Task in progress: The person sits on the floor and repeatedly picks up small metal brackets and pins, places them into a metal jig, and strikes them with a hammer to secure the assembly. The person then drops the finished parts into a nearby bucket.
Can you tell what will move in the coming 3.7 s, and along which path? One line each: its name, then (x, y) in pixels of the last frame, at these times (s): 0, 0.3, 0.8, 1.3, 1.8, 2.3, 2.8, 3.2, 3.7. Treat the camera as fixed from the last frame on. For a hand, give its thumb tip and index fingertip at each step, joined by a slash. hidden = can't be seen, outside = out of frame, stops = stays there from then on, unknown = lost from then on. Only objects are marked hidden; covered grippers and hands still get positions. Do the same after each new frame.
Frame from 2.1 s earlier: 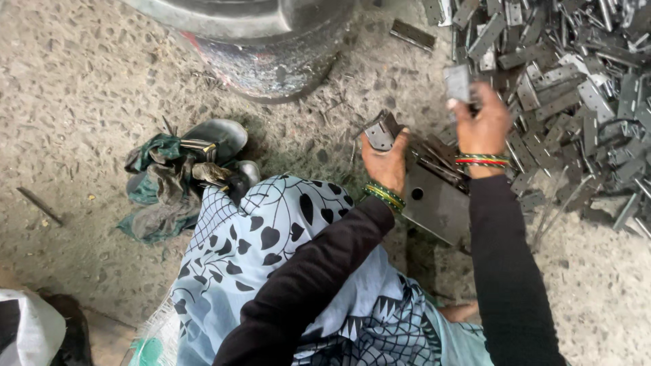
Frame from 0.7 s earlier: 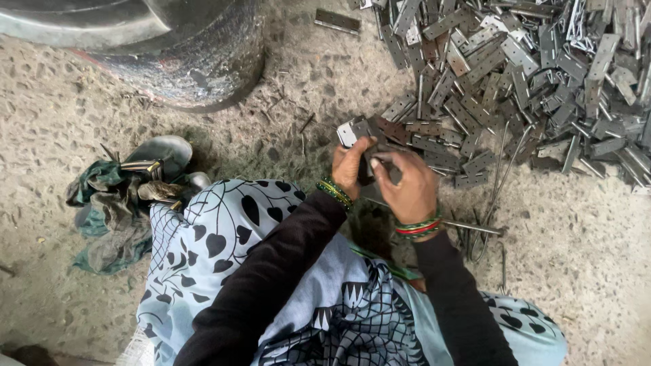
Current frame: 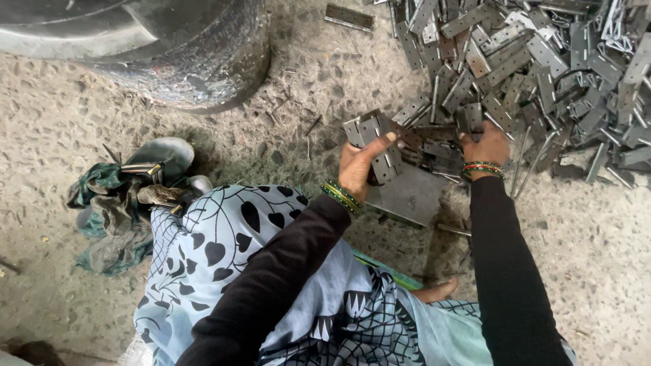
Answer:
stack of metal hinges: (372, 142) (361, 146) (362, 154) (373, 163) (384, 176) (381, 170) (386, 165) (374, 162) (381, 161)
metal hinge: (470, 120) (594, 126) (409, 191) (417, 184) (418, 182) hidden hidden hidden hidden
metal hinge: (492, 176) (492, 176) (492, 176) (492, 176) (492, 176) (489, 168) (543, 143) (416, 194) (441, 177)
left hand: (390, 142)/(388, 138) (382, 145)/(374, 136) (382, 151)/(377, 146) (403, 170)/(390, 165) (403, 174)/(401, 167) (399, 173)/(393, 160) (399, 162)/(394, 154) (393, 152)/(390, 147) (389, 153)/(387, 148)
right hand: (464, 134)/(480, 129) (562, 154)/(595, 139) (415, 203)/(430, 191) (426, 195)/(430, 191) (435, 188)/(429, 183) (479, 159)/(486, 174) (536, 150)/(576, 135) (409, 206)/(424, 183) (453, 173)/(454, 168)

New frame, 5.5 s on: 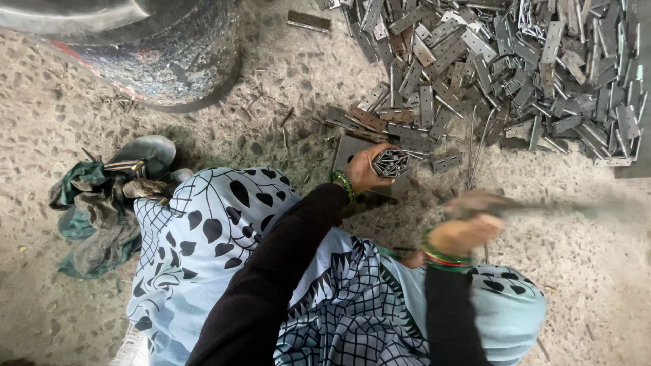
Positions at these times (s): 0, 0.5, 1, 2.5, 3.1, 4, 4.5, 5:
stack of metal hinges: (391, 163) (394, 162) (397, 159) hidden outside hidden hidden hidden
metal rod hammer: (534, 207) (568, 209) (426, 158) hidden (446, 196) stops
stack of metal hinges: hidden hidden hidden hidden (435, 161) (366, 176) (348, 143) (338, 137)
right hand: (496, 213)/(501, 219) (519, 221)/(490, 208) (433, 196)/(424, 216) (440, 166)/(471, 176) (448, 164)/(436, 163) (371, 181)/(368, 194) (370, 146)/(380, 143) (389, 123)/(391, 120)

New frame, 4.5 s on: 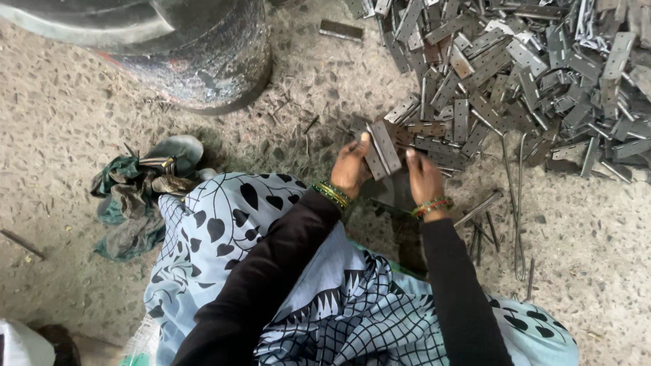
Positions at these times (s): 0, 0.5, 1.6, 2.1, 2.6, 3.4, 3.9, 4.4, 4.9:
stack of metal hinges: (381, 149) (372, 144) (374, 170) (371, 163) (342, 136) (358, 138) (365, 155) (374, 156) (372, 158)
rusty metal hinge: (427, 130) (420, 127) (398, 176) (391, 167) hidden hidden hidden hidden hidden
rusty metal hinge: hidden hidden (397, 130) (397, 130) (404, 117) (405, 173) (397, 179) (399, 176) (401, 174)
left hand: (365, 137)/(371, 140) (365, 128)/(369, 133) (392, 172)/(381, 172) (379, 140)/(377, 152) (358, 131)/(360, 136) (376, 137)/(354, 143) (399, 170)/(387, 171) (395, 168)/(386, 159) (392, 164)/(389, 160)
right hand: (405, 154)/(416, 151) (426, 132)/(429, 128) (409, 190)/(413, 183) (411, 165)/(414, 163) (407, 127)/(415, 114) (404, 186)/(418, 171) (401, 186)/(409, 178) (408, 181)/(409, 185) (417, 178)/(406, 177)

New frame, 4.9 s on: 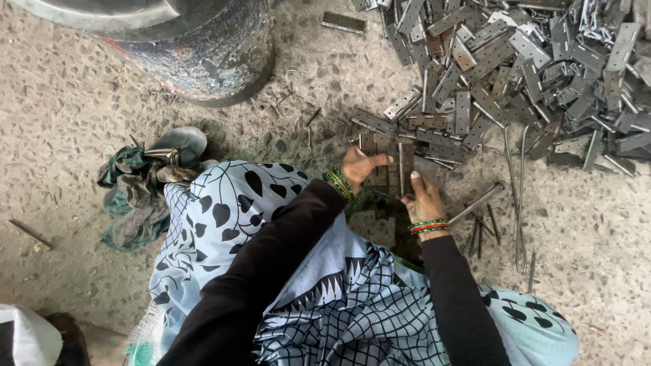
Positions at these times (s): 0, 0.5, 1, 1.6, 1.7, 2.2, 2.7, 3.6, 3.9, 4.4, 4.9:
stack of metal hinges: (372, 153) (347, 127) (341, 118) (363, 154) (363, 148) (366, 153) (374, 158) (373, 148) (372, 150) (365, 152) (364, 146)
rusty metal hinge: (401, 169) (366, 128) hidden hidden hidden hidden hidden hidden hidden hidden hidden
metal hinge: (373, 122) (380, 122) (404, 92) (400, 168) (413, 164) (392, 165) (410, 152) hidden hidden hidden hidden
metal hinge: hidden hidden hidden hidden hidden hidden hidden (460, 130) (414, 167) (377, 171) hidden
left hand: (392, 159)/(389, 154) (365, 122)/(363, 133) (356, 122)/(355, 120) (382, 141)/(363, 144) (384, 145)/(371, 149) (395, 163)/(389, 156) (389, 142)/(392, 149) (387, 144)/(381, 141) (387, 144)/(385, 145) (387, 154)/(380, 153) (386, 146)/(381, 147)
right hand: (417, 173)/(406, 172) (394, 130)/(399, 127) (416, 106)/(426, 96) (409, 180)/(420, 168) (415, 176)/(422, 172) (401, 174)/(404, 172) (426, 156)/(424, 155) (470, 126)/(461, 136) (431, 168)/(433, 171) (379, 191)/(381, 177) (462, 122)/(482, 107)

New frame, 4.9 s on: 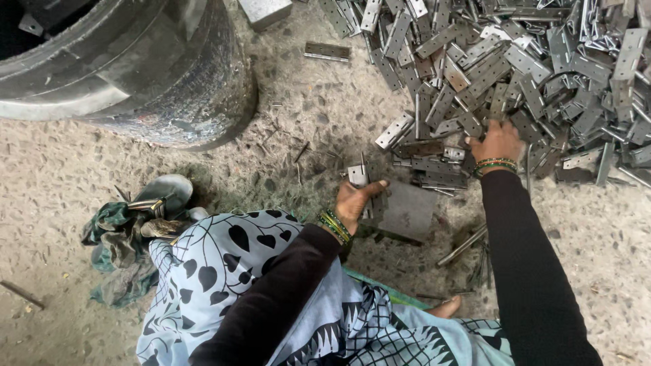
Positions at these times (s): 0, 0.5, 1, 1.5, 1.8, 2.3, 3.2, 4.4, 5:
stack of metal hinges: (360, 183) (360, 183) (364, 189) (366, 193) (365, 191) (360, 187) (375, 191) (362, 184) (370, 180)
metal hinge: (488, 124) (500, 191) (407, 211) (384, 210) hidden hidden hidden hidden hidden
metal hinge: hidden (447, 208) (447, 208) (447, 208) (445, 201) (546, 191) (379, 194) hidden hidden
metal hinge: hidden hidden hidden hidden hidden hidden (439, 168) (410, 209) (411, 171)
left hand: (383, 184)/(379, 183) (384, 186)/(379, 183) (387, 192)/(377, 184) (390, 195)/(376, 190) (382, 194)/(378, 188) (379, 186)/(375, 184) (384, 192)/(386, 182) (377, 175)/(372, 167) (368, 175)/(375, 166)
right hand: (470, 141)/(491, 124) (487, 200)/(498, 183) (424, 215)/(424, 219) (372, 238)/(387, 201) (441, 214)/(464, 196) (524, 218)/(571, 196) (430, 174)/(441, 161) (428, 219)/(426, 185) (433, 185)/(436, 181)

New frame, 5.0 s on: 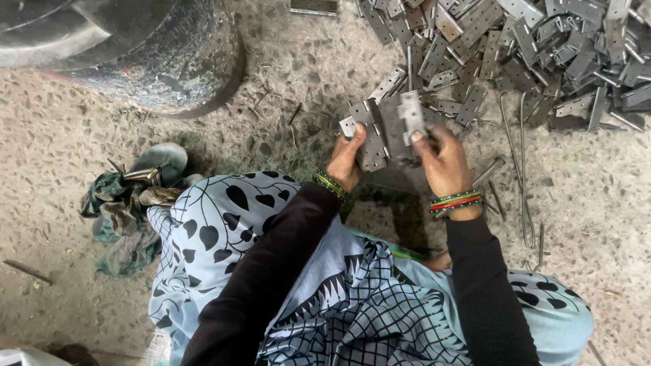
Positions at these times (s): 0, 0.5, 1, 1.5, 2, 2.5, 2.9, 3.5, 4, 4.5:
stack of metal hinges: (365, 133) (367, 137) (361, 133) (365, 135) (369, 134) (370, 141) (373, 140) (364, 135) (377, 134) (382, 142)
metal hinge: (405, 124) (370, 137) hidden hidden hidden hidden hidden hidden hidden hidden
metal hinge: hidden (445, 133) (471, 141) (426, 151) (390, 123) (377, 144) hidden hidden hidden hidden
metal hinge: hidden hidden hidden hidden hidden (433, 125) (461, 108) (414, 158) (429, 134) (390, 136)
left hand: (363, 126)/(369, 121) (373, 133)/(376, 125) (373, 124)/(373, 118) (374, 128)/(373, 121) (364, 122)/(377, 118) (364, 125)/(376, 130) (373, 127)/(378, 130) (376, 126)/(374, 121) (363, 116)/(377, 117) (378, 128)/(377, 119)
right hand: (427, 135)/(429, 133) (436, 150)/(455, 134) (470, 149)/(494, 127) (422, 162)/(432, 149) (393, 145)/(418, 120) (440, 144)/(449, 129) (464, 130)/(479, 123) (414, 179)/(425, 154) (425, 138)/(426, 123) (390, 125)/(394, 88)

